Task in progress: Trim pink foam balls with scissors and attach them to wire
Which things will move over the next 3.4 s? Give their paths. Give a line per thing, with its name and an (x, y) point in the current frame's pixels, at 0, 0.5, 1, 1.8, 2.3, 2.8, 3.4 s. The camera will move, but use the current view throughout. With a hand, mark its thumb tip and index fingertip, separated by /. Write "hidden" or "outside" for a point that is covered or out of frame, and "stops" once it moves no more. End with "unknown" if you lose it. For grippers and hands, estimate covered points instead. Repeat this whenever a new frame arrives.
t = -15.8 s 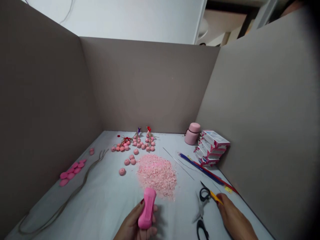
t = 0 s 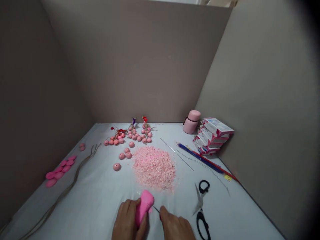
pink soap bar: (145, 206) (150, 217) (146, 204) (146, 204) hidden hidden (146, 203)
yellow utility knife: (157, 210) (168, 203) (157, 212) hidden hidden hidden hidden
left hand: (144, 210)/(143, 203) (145, 211)/(158, 203) (144, 221)/(138, 205) (142, 217)/(139, 206) unknown
right hand: (174, 224)/(163, 220) (179, 212)/(170, 213) (171, 223)/(162, 223) (163, 219)/(155, 217) (164, 220)/(154, 216) (167, 220)/(154, 214) (166, 222)/(158, 221)

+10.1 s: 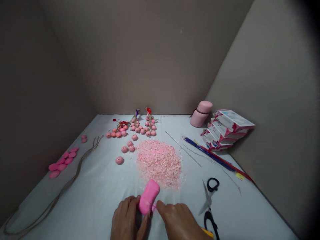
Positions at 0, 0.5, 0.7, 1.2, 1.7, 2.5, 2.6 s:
yellow utility knife: (207, 233) (201, 226) (199, 222) (200, 229) (207, 219) (209, 233) (203, 232)
left hand: (146, 211)/(141, 198) (146, 211)/(142, 199) (146, 209)/(142, 199) (146, 210)/(141, 199) (146, 209)/(142, 198) (138, 205)/(138, 198) (139, 206)/(138, 198)
right hand: (173, 223)/(161, 214) (168, 214)/(158, 210) (165, 211)/(155, 209) (166, 214)/(155, 209) (174, 212)/(165, 212) (171, 209)/(165, 209) (168, 211)/(161, 210)

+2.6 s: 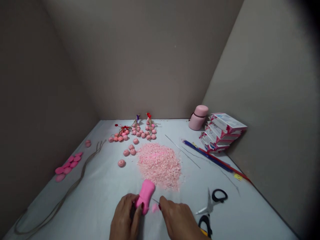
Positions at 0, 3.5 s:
yellow utility knife: (203, 231) (149, 200)
right hand: (169, 212)/(162, 211) (160, 213)/(150, 204)

